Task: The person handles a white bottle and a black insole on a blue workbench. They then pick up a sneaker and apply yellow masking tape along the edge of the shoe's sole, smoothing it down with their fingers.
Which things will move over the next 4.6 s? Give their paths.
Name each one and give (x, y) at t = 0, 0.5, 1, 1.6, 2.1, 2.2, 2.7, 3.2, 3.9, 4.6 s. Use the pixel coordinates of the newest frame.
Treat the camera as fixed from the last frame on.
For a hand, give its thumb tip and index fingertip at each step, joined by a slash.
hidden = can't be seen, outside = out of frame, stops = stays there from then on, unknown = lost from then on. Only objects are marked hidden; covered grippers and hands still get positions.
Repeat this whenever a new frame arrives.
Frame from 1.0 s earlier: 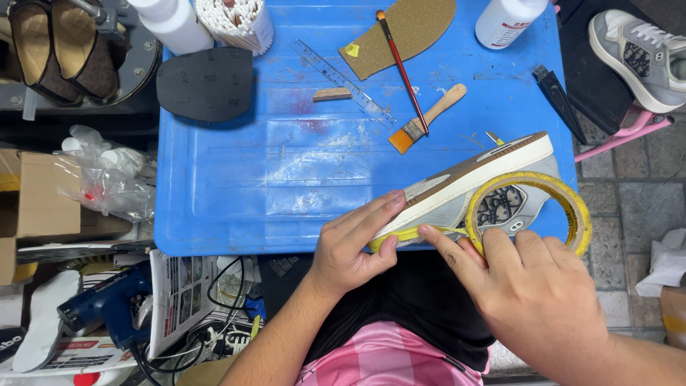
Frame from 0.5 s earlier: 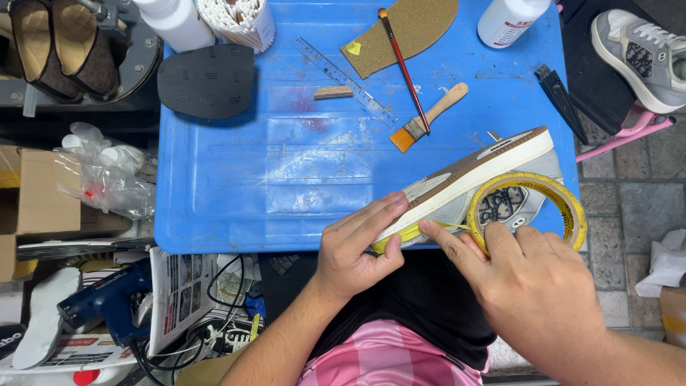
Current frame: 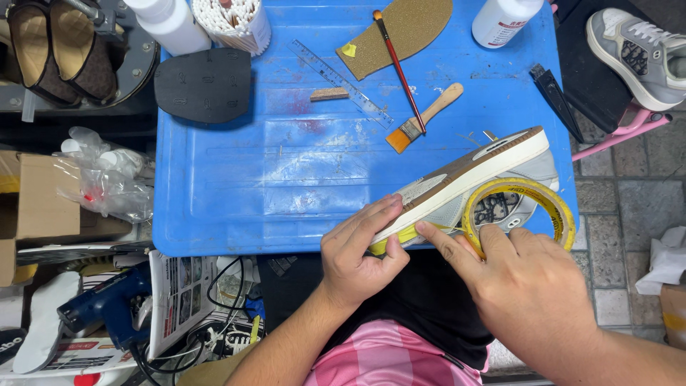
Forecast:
roll of yellow masking tape: (519, 223) (514, 229) (515, 237) (515, 240) (511, 234) (512, 236) (516, 222) (518, 218) (521, 230) (530, 233)
left hand: (393, 232)/(396, 203) (393, 233)/(396, 204) (394, 234)/(395, 207) (402, 235)/(391, 217) (408, 232)/(409, 197) (409, 230)/(409, 200) stops
right hand: (472, 267)/(428, 221) (474, 269)/(427, 223) (472, 280)/(429, 225) (469, 277)/(428, 225) (468, 279)/(438, 231) (470, 283)/(444, 242) (484, 274)/(447, 234) (471, 262)/(444, 216) (497, 274)/(444, 232) (492, 272)/(441, 226)

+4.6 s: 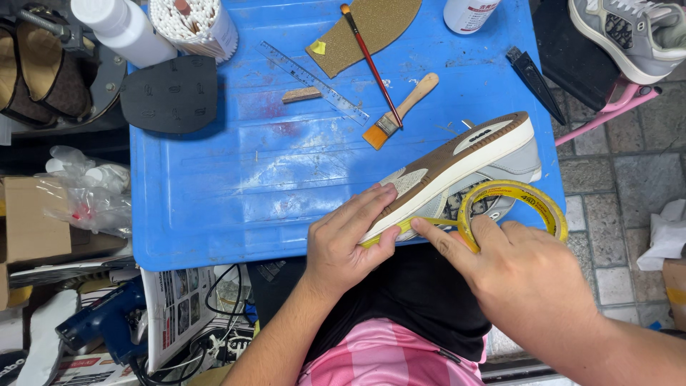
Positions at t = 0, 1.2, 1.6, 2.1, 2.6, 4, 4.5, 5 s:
grey sneaker with brown and white sole: (454, 176) (460, 181) (456, 189) (419, 207) (403, 210) (406, 213) stops
roll of yellow masking tape: (512, 222) (509, 217) (491, 226) (441, 248) (451, 228) (470, 267) (472, 260) (483, 267)
left hand: (395, 223)/(391, 192) (399, 221)/(392, 193) (403, 219)/(397, 175) (362, 222)/(366, 189) (361, 215)/(351, 174) (360, 227)/(351, 201) stops
right hand: (477, 264)/(423, 220) (455, 255)/(417, 215) (451, 275)/(432, 229) (464, 273)/(468, 244) (450, 221)/(464, 206) (468, 322)/(460, 266) (469, 329)/(497, 271) (524, 324)/(507, 270)

